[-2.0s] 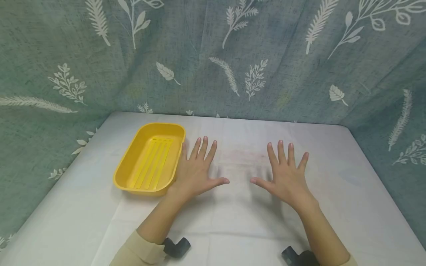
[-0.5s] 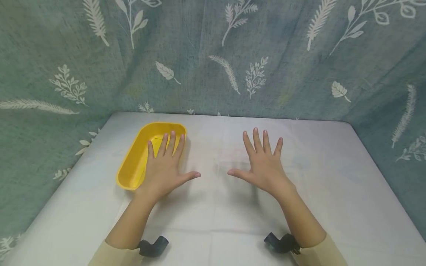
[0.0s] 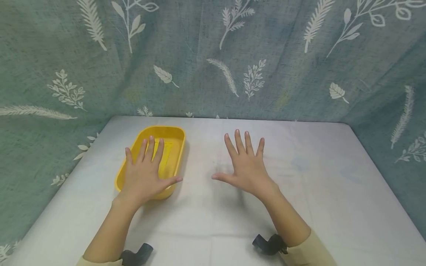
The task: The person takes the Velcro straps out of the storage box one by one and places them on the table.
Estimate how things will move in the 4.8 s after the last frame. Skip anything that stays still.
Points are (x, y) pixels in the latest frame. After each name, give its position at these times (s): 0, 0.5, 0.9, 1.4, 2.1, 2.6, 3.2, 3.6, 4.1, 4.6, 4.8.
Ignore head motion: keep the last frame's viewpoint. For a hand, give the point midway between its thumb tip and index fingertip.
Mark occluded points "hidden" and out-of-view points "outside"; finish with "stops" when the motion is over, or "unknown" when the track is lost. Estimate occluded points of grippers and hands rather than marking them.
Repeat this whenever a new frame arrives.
yellow plastic storage box: (152, 161) (152, 161) (152, 161) (152, 161) (153, 161) (154, 161) (157, 162) (161, 162) (167, 162) (172, 162) (173, 162)
left hand: (164, 159) (138, 162) (129, 168) (122, 169) (120, 170) (121, 171) (124, 171) (128, 171) (134, 171) (140, 171) (142, 171)
right hand: (212, 155) (193, 158) (185, 158) (173, 162) (164, 167) (165, 169) (168, 169) (173, 169) (178, 170) (184, 170) (187, 170)

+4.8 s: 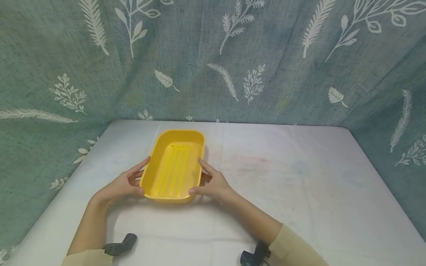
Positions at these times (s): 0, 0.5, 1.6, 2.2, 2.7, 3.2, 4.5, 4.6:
yellow plastic storage box: (174, 165) (180, 165) (193, 165) (200, 166) (208, 166) (216, 166) (234, 172) (234, 171)
left hand: (142, 174) (148, 174) (160, 174) (169, 173) (176, 174) (185, 175) (202, 180) (202, 179)
right hand: (187, 173) (193, 173) (206, 174) (214, 174) (222, 174) (231, 175) (250, 181) (250, 181)

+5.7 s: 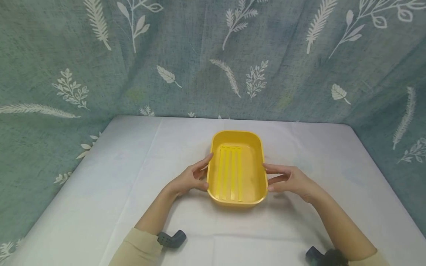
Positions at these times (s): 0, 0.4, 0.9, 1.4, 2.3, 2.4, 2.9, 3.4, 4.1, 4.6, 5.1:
yellow Velcro strap: (220, 171) (220, 171) (220, 171) (220, 171) (220, 171) (220, 171) (220, 171) (220, 171) (220, 170) (217, 163) (220, 156)
right hand: (257, 176) (259, 171) (244, 156) (228, 141) (216, 136) (214, 138) (213, 147) (214, 152) (213, 152) (212, 143) (212, 135)

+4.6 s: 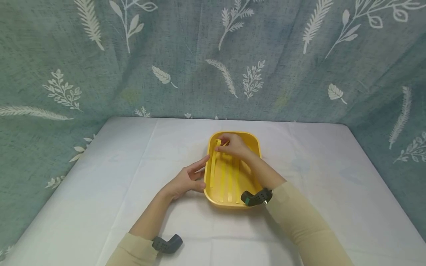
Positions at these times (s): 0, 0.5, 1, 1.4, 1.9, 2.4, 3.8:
yellow Velcro strap: (214, 165) (217, 158) (221, 149) (224, 144) (229, 136) (239, 135) (276, 158)
right hand: (208, 144) (209, 136) (213, 129) (218, 126) (224, 121) (234, 117) (266, 141)

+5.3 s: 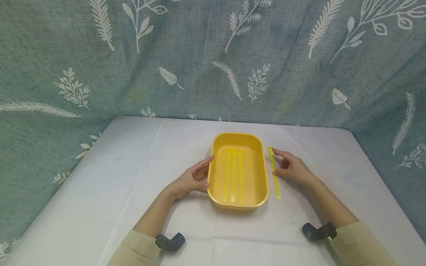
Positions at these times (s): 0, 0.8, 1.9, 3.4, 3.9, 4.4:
yellow Velcro strap: (274, 173) (273, 172) (273, 158) stops
right hand: (264, 161) (262, 164) (254, 148) (223, 147) (220, 155) (217, 156)

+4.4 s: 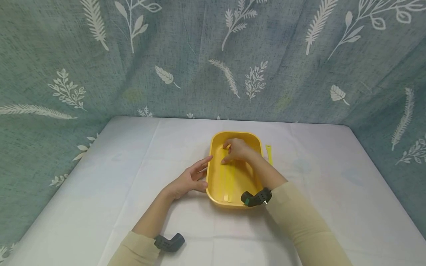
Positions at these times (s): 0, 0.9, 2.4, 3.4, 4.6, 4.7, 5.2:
yellow Velcro strap: (223, 174) (220, 174) (218, 156) (223, 144) (251, 142) (254, 143) (269, 151)
right hand: (215, 155) (212, 156) (209, 137) (216, 130) (244, 127) (246, 128) (258, 134)

